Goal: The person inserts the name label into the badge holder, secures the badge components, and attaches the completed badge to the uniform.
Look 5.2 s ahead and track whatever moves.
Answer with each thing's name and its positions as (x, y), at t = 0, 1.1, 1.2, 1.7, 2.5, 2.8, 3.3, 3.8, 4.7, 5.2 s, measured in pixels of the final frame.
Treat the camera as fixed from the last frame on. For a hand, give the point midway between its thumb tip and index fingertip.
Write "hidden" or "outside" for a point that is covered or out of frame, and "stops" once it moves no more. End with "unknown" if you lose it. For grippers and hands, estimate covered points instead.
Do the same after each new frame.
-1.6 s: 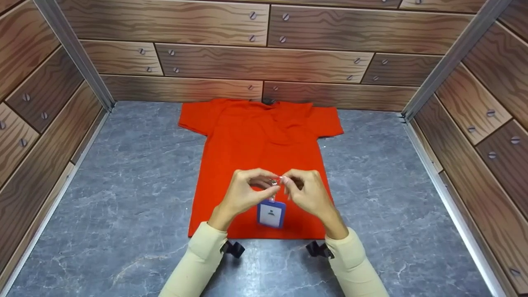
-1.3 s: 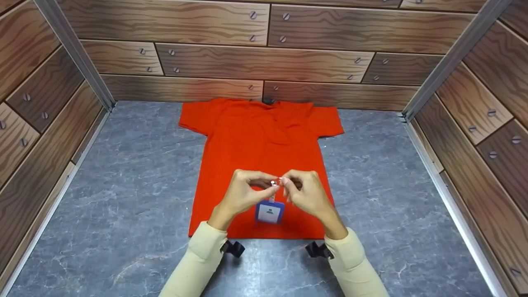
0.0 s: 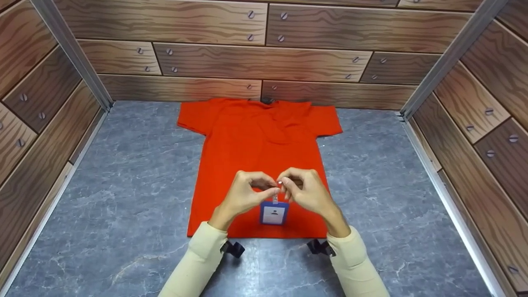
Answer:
blue ID badge holder with clip: (274, 213) (266, 204) (267, 203) (263, 185) (253, 165) (257, 163) (264, 158) (264, 161) (273, 160) (277, 160)
left hand: (287, 193) (281, 177) (281, 174) (281, 158) (272, 135) (272, 135) (275, 135) (276, 138) (284, 138) (286, 138)
right hand: (285, 186) (286, 179) (285, 177) (288, 161) (301, 142) (303, 140) (296, 135) (296, 139) stops

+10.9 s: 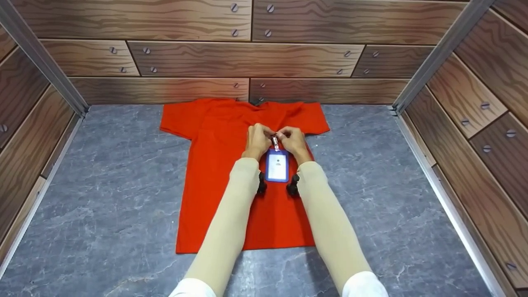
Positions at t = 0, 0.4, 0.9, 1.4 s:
left hand: (279, 141) (278, 138) (273, 142) (265, 143)

